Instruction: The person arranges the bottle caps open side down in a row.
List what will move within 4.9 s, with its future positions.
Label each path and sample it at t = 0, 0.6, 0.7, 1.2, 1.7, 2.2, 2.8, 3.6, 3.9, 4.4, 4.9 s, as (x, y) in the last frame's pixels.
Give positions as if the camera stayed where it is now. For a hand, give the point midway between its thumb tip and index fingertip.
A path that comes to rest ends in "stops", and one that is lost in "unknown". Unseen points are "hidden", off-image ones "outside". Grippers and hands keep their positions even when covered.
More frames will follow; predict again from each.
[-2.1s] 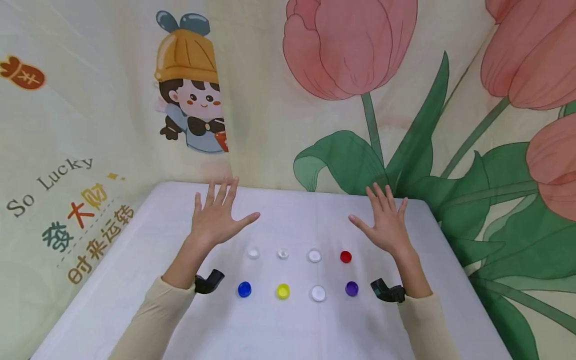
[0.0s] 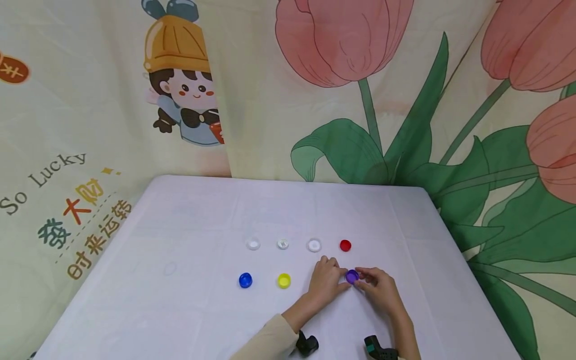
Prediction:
purple bottle cap: (352, 276) (350, 272) (350, 269) (340, 255) (326, 252) (324, 252) (323, 253) (323, 252) (326, 253) (327, 256) (330, 252)
left hand: (333, 275) (332, 270) (331, 268) (322, 254) (307, 250) (303, 248) (303, 252) (304, 251) (306, 251) stops
right hand: (339, 272) (336, 269) (335, 266) (327, 253) (314, 249) (313, 250) (311, 252) (314, 252) stops

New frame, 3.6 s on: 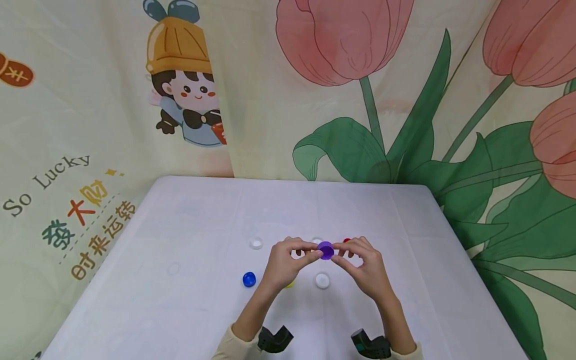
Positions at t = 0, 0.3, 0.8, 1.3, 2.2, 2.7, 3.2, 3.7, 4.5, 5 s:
purple bottle cap: (326, 250) (329, 251) (330, 254) (332, 250) (344, 248) (355, 261) (352, 271) stops
left hand: (306, 249) (309, 250) (310, 252) (311, 250) (325, 249) (337, 260) (333, 270) (332, 271) (305, 272) (304, 277)
right hand: (316, 251) (321, 253) (320, 254) (320, 250) (334, 249) (343, 261) (339, 272) (339, 274) (315, 273) (311, 278)

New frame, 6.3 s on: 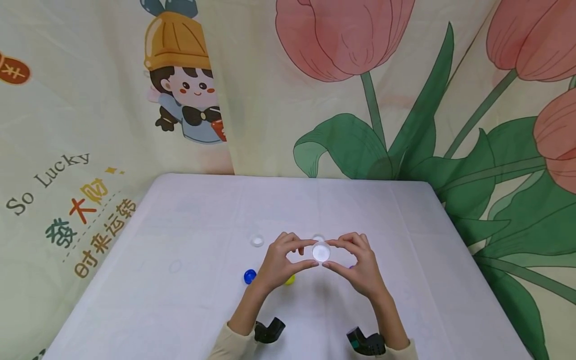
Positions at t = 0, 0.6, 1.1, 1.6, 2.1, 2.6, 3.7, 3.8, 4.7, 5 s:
large white bottle cap: (321, 253) (321, 255) (321, 256) (321, 252) (324, 254) (325, 257) (325, 257) (325, 257) (320, 269) (320, 271)
left hand: (302, 251) (299, 249) (301, 254) (300, 250) (303, 252) (304, 257) (305, 256) (306, 255) (303, 266) (303, 270)
right hand: (311, 252) (311, 254) (310, 255) (311, 257) (315, 254) (314, 256) (313, 254) (313, 254) (308, 267) (309, 270)

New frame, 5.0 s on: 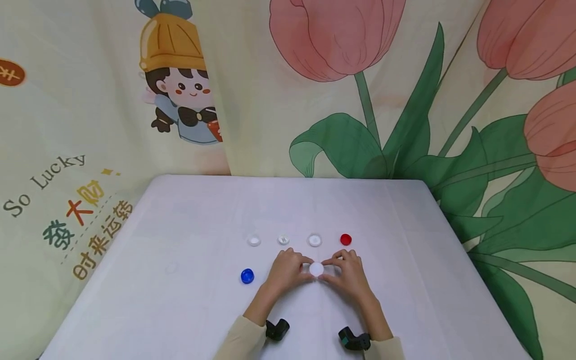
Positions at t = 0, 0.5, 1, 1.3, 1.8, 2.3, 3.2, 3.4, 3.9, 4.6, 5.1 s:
yellow bottle cap: (286, 277) (286, 277) (286, 277) (286, 277) (286, 277) (285, 271) (290, 256) (292, 250) (298, 245) (305, 249) (306, 251)
left hand: (299, 268) (300, 268) (299, 266) (289, 259) (269, 263) (269, 271) (275, 259) (278, 253) (284, 250) (286, 246) (289, 252)
right hand: (306, 269) (307, 269) (306, 269) (303, 264) (285, 262) (276, 271) (279, 258) (282, 253) (290, 249) (295, 251) (296, 252)

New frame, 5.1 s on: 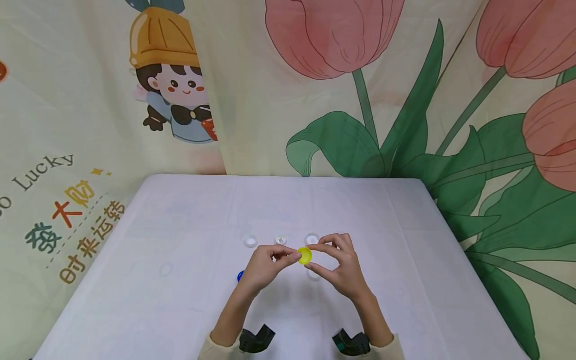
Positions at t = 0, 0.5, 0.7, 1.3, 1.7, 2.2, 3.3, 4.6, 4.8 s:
yellow bottle cap: (304, 256) (304, 256) (304, 256) (306, 254) (308, 258) (308, 258) (289, 253) (280, 270) (280, 271)
left hand: (286, 254) (286, 253) (285, 252) (289, 254) (292, 256) (291, 256) (273, 253) (265, 269) (264, 268)
right hand: (294, 255) (294, 255) (295, 254) (298, 253) (298, 254) (298, 253) (278, 252) (269, 269) (269, 267)

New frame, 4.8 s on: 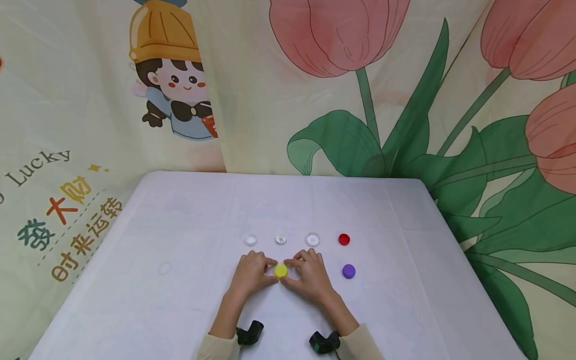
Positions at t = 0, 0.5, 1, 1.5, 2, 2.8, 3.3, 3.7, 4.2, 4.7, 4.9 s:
blue bottle cap: (244, 277) (244, 277) (244, 277) (244, 274) (248, 269) (283, 250) (291, 252) stops
left hand: (263, 268) (252, 259) (229, 265) (229, 272) (233, 268) (263, 251) (271, 253) stops
right hand: (268, 267) (259, 263) (245, 264) (234, 273) (237, 270) (269, 251) (277, 253) stops

